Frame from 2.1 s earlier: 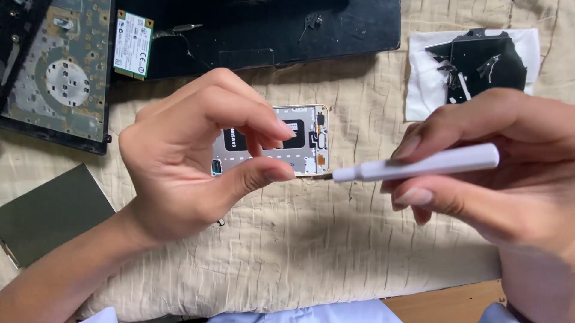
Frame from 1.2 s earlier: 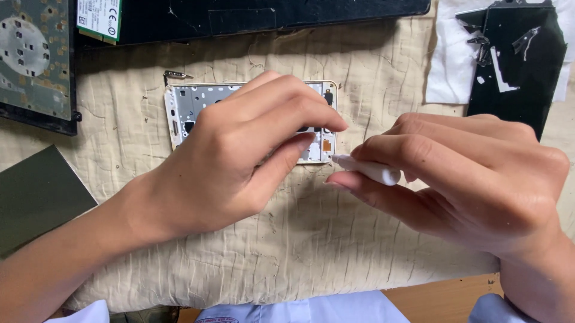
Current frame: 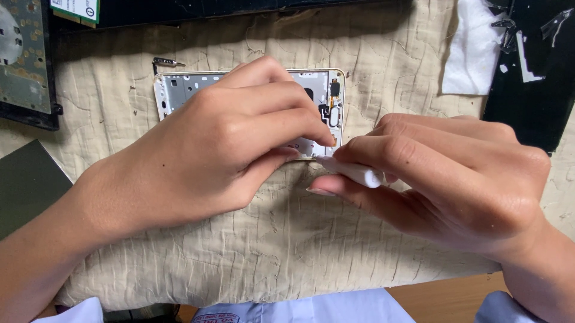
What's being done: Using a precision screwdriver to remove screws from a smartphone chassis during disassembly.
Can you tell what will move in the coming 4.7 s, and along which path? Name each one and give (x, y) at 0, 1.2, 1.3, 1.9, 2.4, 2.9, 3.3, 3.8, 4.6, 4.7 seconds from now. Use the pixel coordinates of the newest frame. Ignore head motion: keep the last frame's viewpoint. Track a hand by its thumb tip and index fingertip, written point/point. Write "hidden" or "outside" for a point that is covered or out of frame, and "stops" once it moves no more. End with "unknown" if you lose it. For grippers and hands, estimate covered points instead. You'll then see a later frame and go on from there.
white precision screwdriver: (349, 170) (354, 158) (355, 156) (358, 152) (368, 152) (368, 154) (373, 153) (377, 154) (366, 167) (364, 172)
left hand: (302, 144)/(325, 140) (314, 150)/(329, 143) (314, 150)/(329, 144) (308, 150)/(330, 143) (314, 170)/(335, 145) (321, 163)/(336, 144) (323, 158)/(336, 139) (319, 152)/(335, 135) (330, 154)/(340, 141) (333, 155)/(337, 139)
right hand: (313, 171)/(354, 163) (316, 170)/(356, 145) (316, 172)/(355, 146) (319, 169)/(356, 138) (341, 171)/(373, 131) (339, 169)/(374, 136) (344, 167)/(373, 134) (351, 169)/(379, 135) (323, 172)/(361, 150) (323, 178)/(363, 154)

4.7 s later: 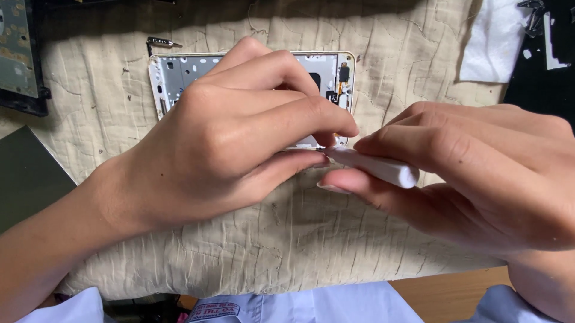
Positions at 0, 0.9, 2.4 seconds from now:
left hand: (336, 144)/(342, 128) (324, 147)/(331, 122) (324, 129)/(336, 126)

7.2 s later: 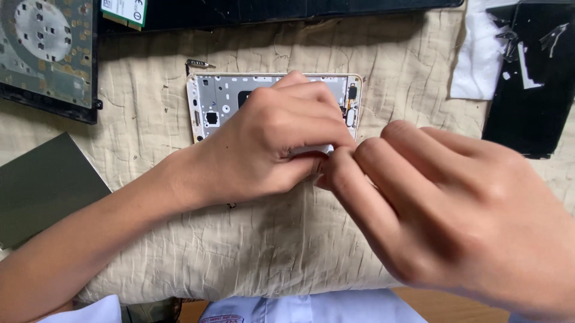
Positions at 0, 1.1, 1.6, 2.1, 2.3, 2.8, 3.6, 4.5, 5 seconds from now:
white precision screwdriver: hidden hidden hidden hidden hidden hidden (458, 105) (445, 117) (440, 132)
left hand: (327, 150)/(343, 157) (263, 170)/(273, 94) (264, 163)/(273, 90) (263, 163)/(275, 90) (263, 164)/(277, 89) (264, 164)/(276, 88) (357, 159)/(346, 194) (363, 144)/(341, 136) (340, 116)/(335, 119)

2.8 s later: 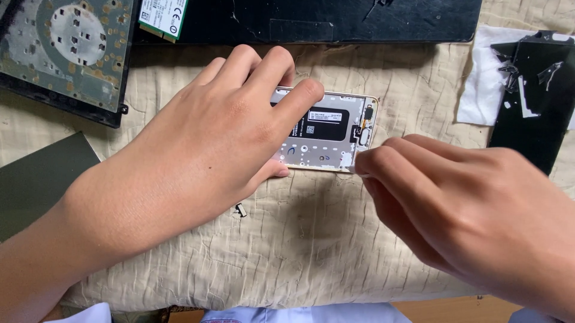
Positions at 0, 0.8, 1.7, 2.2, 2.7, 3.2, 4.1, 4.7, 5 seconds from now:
white precision screwdriver: hidden (477, 120) (470, 131) (468, 144) (462, 149) (448, 138) (454, 133) (475, 142) (477, 140)
tiny metal screw: hidden hidden hidden hidden (383, 116) (386, 99) (393, 100) (403, 117) (388, 115)
left hand: (283, 169)/(305, 95) (377, 168)/(365, 202) (385, 153)/(367, 144) (371, 125)/(367, 127) (381, 101)/(390, 106) (383, 94)/(395, 98) (392, 99)/(397, 100) (403, 117)/(393, 118) (412, 129)/(402, 103)
right hand: (373, 176)/(380, 175) (484, 110)/(472, 109) (455, 129)/(448, 131) (463, 135)/(451, 140) (486, 157)/(465, 126) (470, 156)/(463, 123) (482, 146)/(464, 113) (509, 146)/(463, 114) (520, 144)/(462, 114)

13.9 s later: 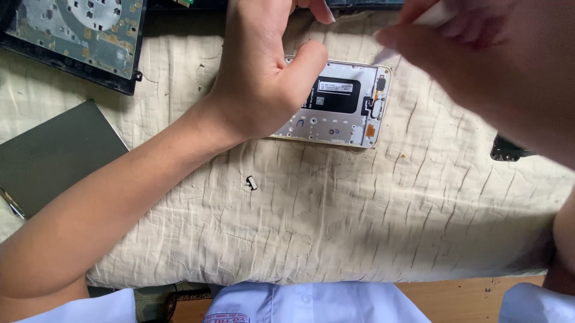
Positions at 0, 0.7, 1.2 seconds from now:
white precision screwdriver: (422, 25) (456, 34) (464, 47)
left hand: (312, 44)/(324, 25) (330, 52)/(366, 35) (385, 92)/(367, 86)
right hand: (387, 27)/(405, 41) (433, 39)/(444, 36) (441, 52)/(446, 53)

